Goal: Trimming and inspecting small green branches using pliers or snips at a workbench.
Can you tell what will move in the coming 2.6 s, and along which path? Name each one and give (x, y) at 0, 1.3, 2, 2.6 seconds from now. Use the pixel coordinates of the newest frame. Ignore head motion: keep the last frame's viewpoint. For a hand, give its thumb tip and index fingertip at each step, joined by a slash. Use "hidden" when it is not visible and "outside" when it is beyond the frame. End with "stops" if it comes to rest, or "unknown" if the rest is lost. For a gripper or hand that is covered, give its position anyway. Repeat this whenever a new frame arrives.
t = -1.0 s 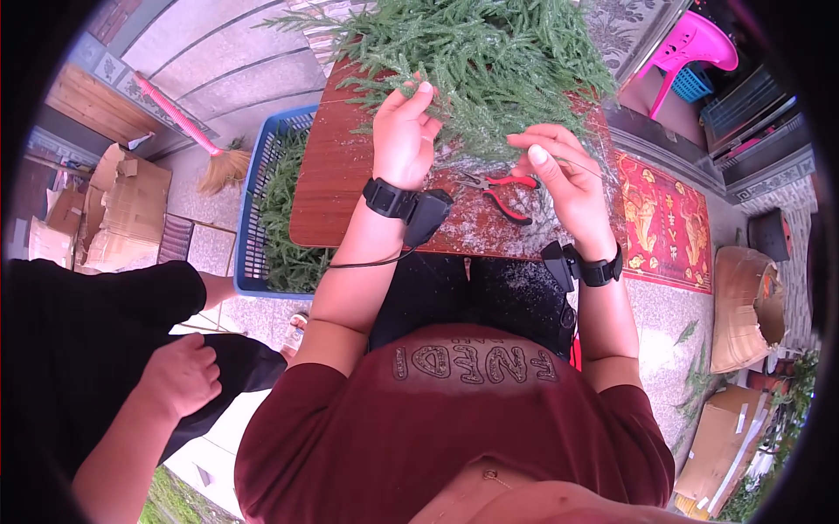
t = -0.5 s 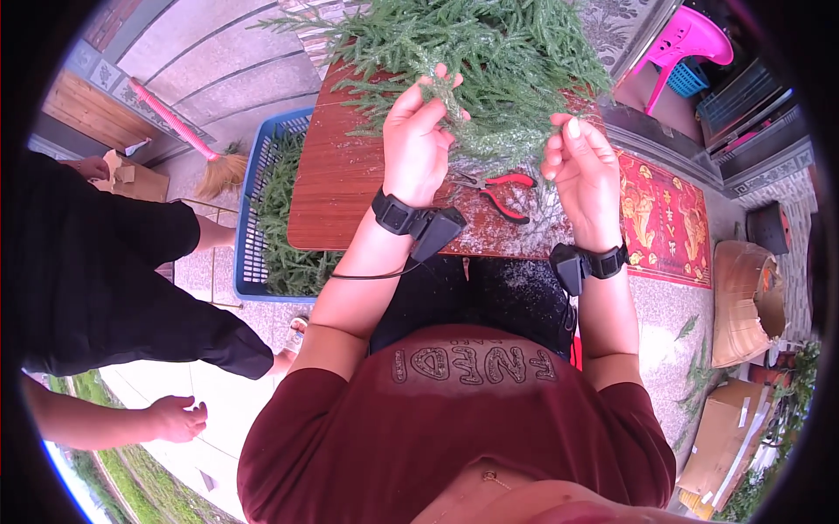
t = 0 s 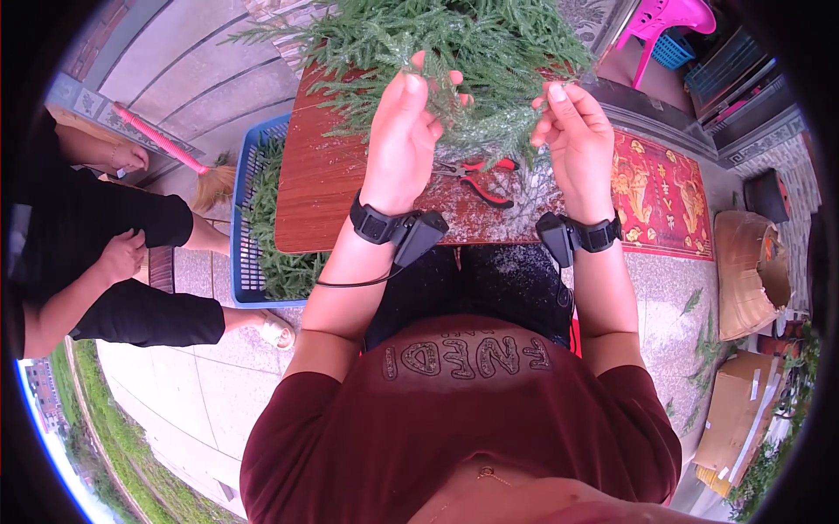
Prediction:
frosted green artificial pine sprig: (488, 127) (500, 142) (486, 122) (501, 119)
left hand: (431, 84)/(437, 60) (499, 135)/(498, 122) (468, 110)/(471, 104) (477, 115)/(481, 108)
right hand: (557, 94)/(542, 87) (521, 112)/(514, 103) (520, 106)/(507, 105) (500, 132)/(490, 141)

